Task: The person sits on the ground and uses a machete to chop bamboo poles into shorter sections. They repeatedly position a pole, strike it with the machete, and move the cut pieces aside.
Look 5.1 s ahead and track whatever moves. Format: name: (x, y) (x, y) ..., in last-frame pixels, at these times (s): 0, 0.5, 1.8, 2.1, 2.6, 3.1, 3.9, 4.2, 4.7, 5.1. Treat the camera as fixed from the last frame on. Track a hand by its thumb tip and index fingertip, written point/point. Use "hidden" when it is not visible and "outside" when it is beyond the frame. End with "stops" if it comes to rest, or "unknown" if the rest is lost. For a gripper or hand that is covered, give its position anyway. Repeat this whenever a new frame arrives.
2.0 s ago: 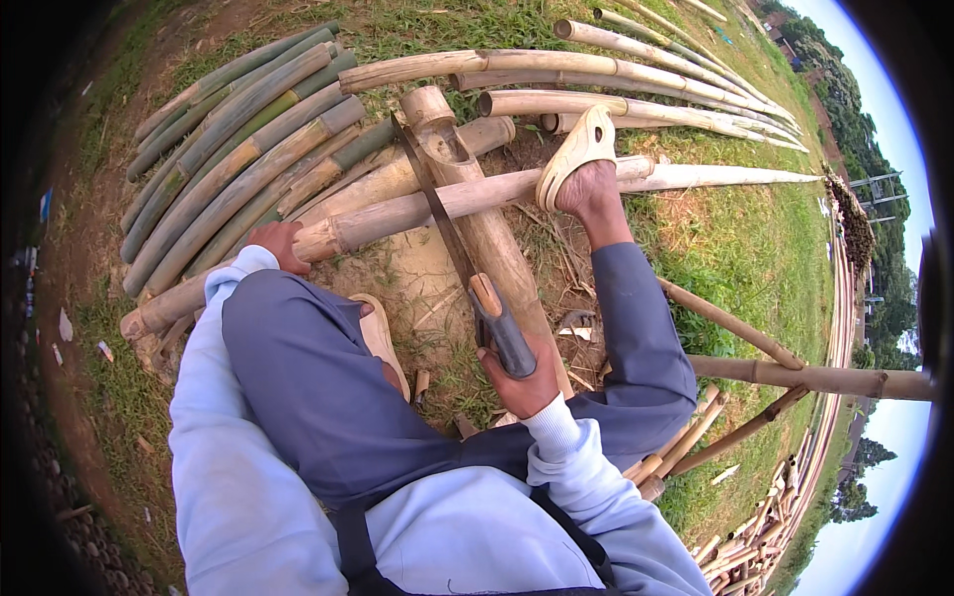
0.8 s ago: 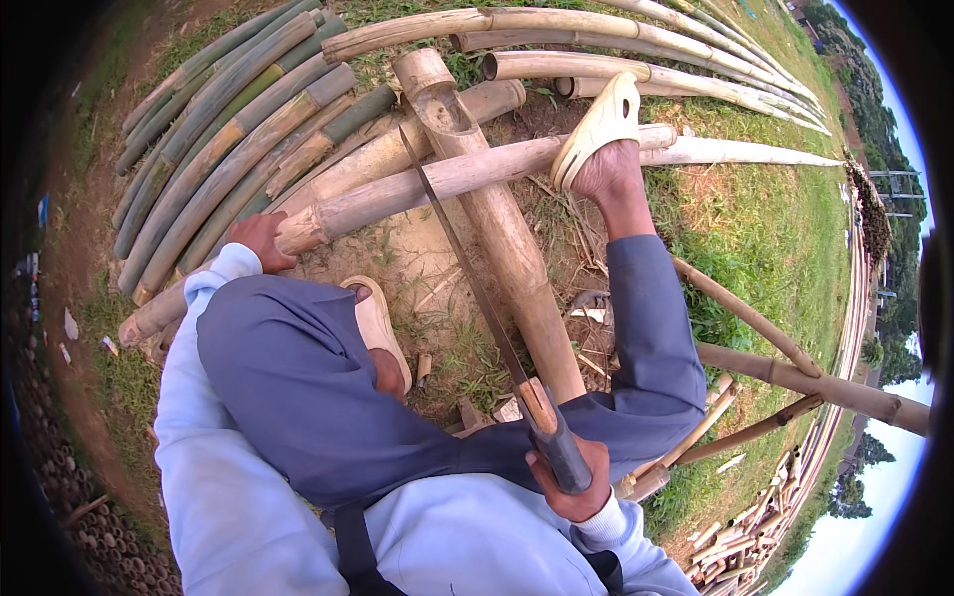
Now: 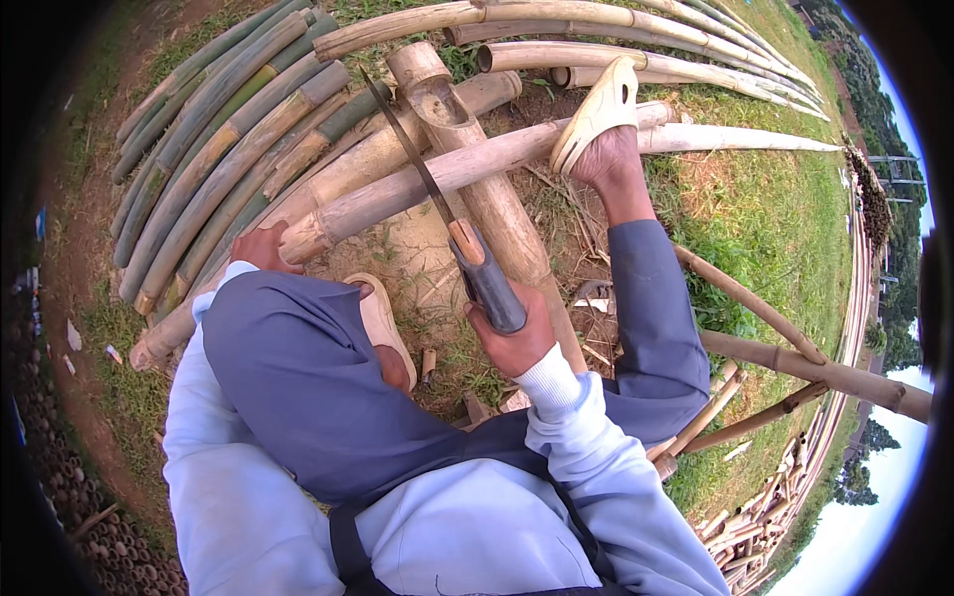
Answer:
hand saw: (447, 218) (463, 258) (438, 223) (447, 240) (496, 343) (441, 232) (448, 263) (501, 346) (495, 336) (443, 213)
right hand: (480, 319)/(489, 312) (497, 372)/(503, 360) (455, 312)/(466, 287) (467, 329)/(475, 301) (526, 450)/(536, 436) (471, 332)/(478, 313) (482, 361)/(486, 340) (528, 442)/(531, 424) (519, 433)/(524, 412) (472, 304)/(476, 289)

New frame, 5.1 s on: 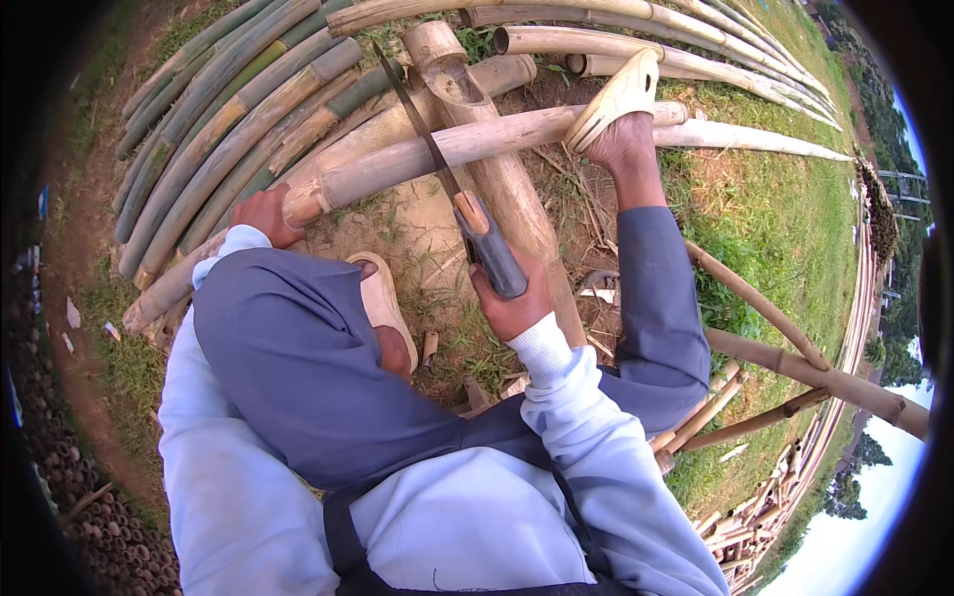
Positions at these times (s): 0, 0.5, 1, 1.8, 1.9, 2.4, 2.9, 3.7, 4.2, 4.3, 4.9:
hand saw: (452, 189) (511, 332) (497, 295) (453, 211) (454, 214) (462, 215) (514, 310) (455, 191) (461, 204) (448, 172) (444, 188)
left hand: (294, 235)/(281, 192) (288, 238)/(276, 197) (286, 241)/(276, 199) (290, 224)/(281, 185) (289, 229)/(279, 185) (289, 232)/(274, 181) (283, 234)/(272, 190) (285, 222)/(278, 180) (284, 229)/(280, 188) (284, 223)/(281, 182) (282, 220)/(275, 177)
right hand: (478, 284)/(483, 269) (535, 429)/(539, 412) (522, 395)/(528, 373) (477, 300)/(482, 274) (476, 302)/(480, 274) (488, 306)/(492, 282) (543, 412)/(547, 395) (487, 286)/(492, 271) (494, 298)/(497, 277) (477, 269)/(483, 253) (471, 268)/(475, 253)

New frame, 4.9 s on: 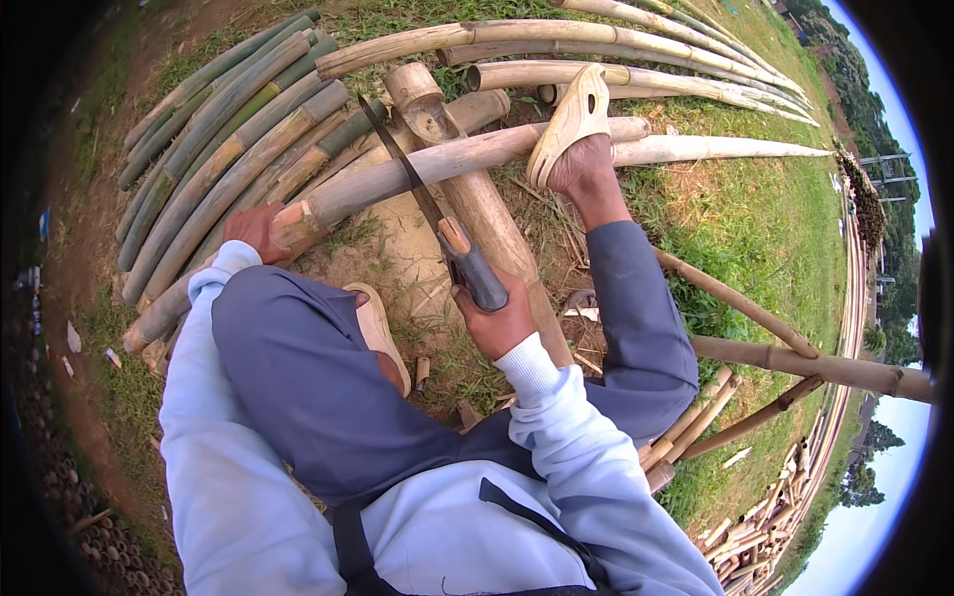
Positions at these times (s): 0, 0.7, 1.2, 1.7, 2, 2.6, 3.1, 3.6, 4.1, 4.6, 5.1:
hand saw: (435, 218) (436, 253) (469, 343) (434, 233) (431, 236) (472, 298) (490, 339) (490, 336) (489, 328) (462, 265) (459, 261)
grey-green bamboo pole: (306, 219) (314, 237) (289, 230) (297, 217) (294, 227) (292, 213) (286, 215) (291, 207) stops
left hand: (285, 248)/(280, 207) (298, 262)/(294, 224) (275, 258)/(270, 217) (285, 234)/(281, 209) (285, 253)/(280, 217) (271, 241)/(271, 199) stops
right hand: (461, 290)/(465, 277) (459, 325)/(467, 311) (500, 438)/(504, 415) (453, 317)/(460, 292) (457, 317)/(463, 294) (490, 386)/(493, 364) (517, 436)/(518, 406) (511, 430)/(513, 398) (511, 423)/(510, 394) (483, 357)/(485, 338) (483, 352)/(483, 336)

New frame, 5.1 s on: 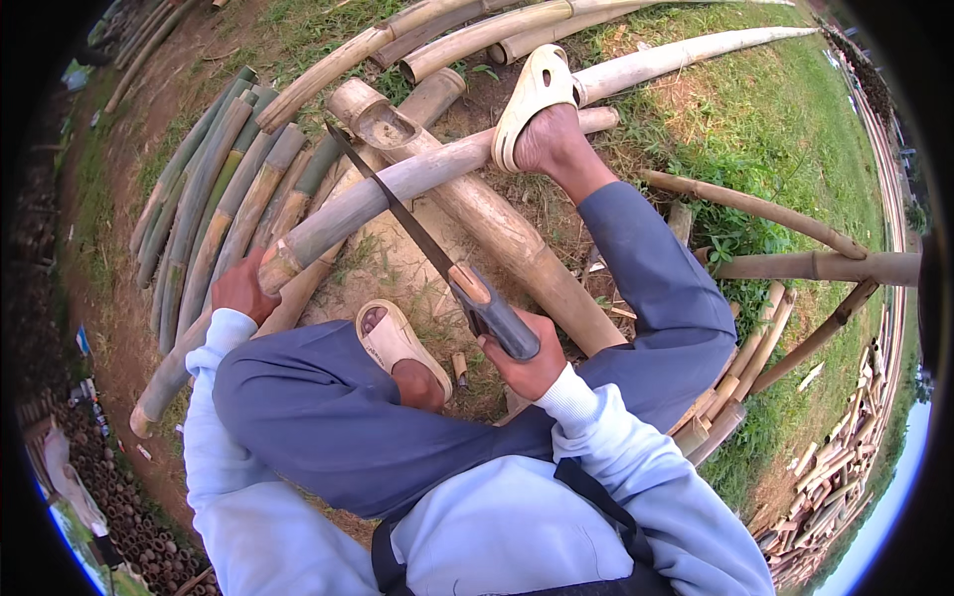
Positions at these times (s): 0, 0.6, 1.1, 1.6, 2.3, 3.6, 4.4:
hand saw: (440, 261) (484, 316) (486, 305) (438, 232) (611, 59) (760, 265) (614, 207)
grey-green bamboo pole: (283, 259) (280, 266) (275, 267) (239, 321) (204, 209) (197, 225) (197, 225)
left hand: (273, 294)/(261, 258) (272, 296)/(258, 259) (273, 296)/(256, 255) (249, 334)/(226, 304) (219, 208)/(200, 166) (296, 392)/(284, 360) (285, 404)/(276, 381)
right hand: (489, 345)/(487, 327) (527, 392)/(519, 362) (530, 387)/(521, 350) (497, 335)/(498, 319) (669, 263)/(673, 260) (743, 341)/(752, 329) (557, 248)/(567, 238)

